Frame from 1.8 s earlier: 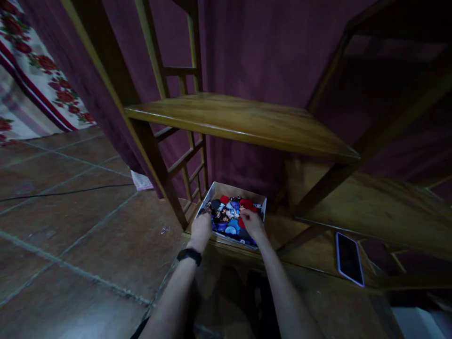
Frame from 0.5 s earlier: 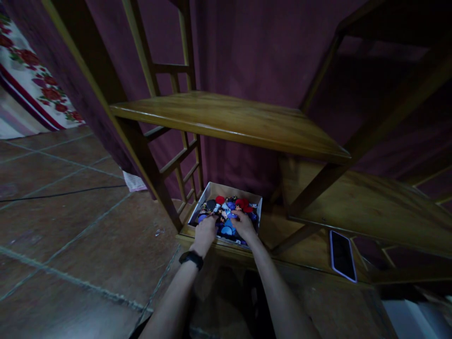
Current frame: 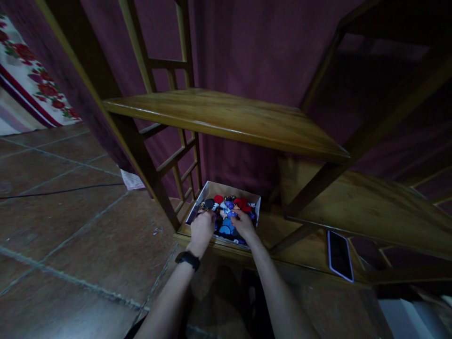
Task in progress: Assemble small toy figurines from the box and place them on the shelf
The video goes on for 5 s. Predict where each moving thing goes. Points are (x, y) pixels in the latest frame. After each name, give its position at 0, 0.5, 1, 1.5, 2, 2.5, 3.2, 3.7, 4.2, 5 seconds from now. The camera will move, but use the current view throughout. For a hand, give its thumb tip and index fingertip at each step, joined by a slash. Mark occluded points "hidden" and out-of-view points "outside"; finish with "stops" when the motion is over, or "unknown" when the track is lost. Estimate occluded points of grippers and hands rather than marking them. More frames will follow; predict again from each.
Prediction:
round light-blue figurine base: hidden hidden (233, 213) (204, 207) (206, 208) (217, 210) (220, 211) (218, 212) stops
left hand: (213, 219)/(212, 218) (214, 221)/(214, 222) (219, 217)/(220, 212) (205, 208)/(204, 207) (207, 210)/(207, 209) (216, 212)/(217, 209) (219, 212)/(217, 212) (220, 210)/(219, 214) (219, 209)/(217, 216) (220, 212)/(219, 215)
right hand: (231, 218)/(229, 210) (230, 227)/(227, 224) (235, 210)/(236, 210) (234, 211)/(232, 210) (232, 206)/(234, 203) (230, 209)/(231, 204) (231, 207)/(233, 201) (225, 211)/(227, 203) stops

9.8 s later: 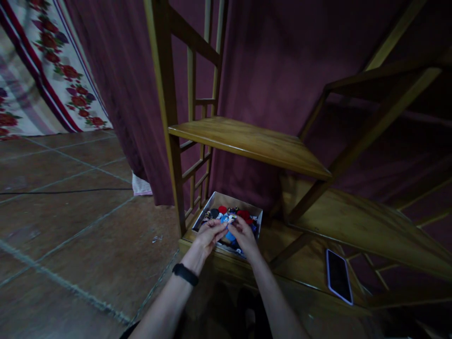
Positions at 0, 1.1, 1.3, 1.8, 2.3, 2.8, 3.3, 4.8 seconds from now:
round light-blue figurine base: (224, 220) (239, 286) (242, 301) (247, 310) (242, 305) (241, 301) stops
small white and blue figurine: (230, 218) (240, 274) (243, 287) (247, 295) (242, 291) (243, 287) (242, 285) (244, 283)
left hand: (227, 225)/(223, 223) (235, 281)/(233, 273) (238, 295)/(236, 287) (242, 306)/(240, 298) (238, 300)/(238, 296) (238, 293)/(235, 289) (237, 295)/(234, 283) (237, 294)/(235, 284)
right hand: (229, 226)/(228, 216) (248, 282)/(242, 276) (252, 293)/(246, 284) (255, 304)/(248, 291) (254, 302)/(248, 291) (252, 298)/(247, 288) (247, 313)/(246, 290) (249, 296)/(245, 288)

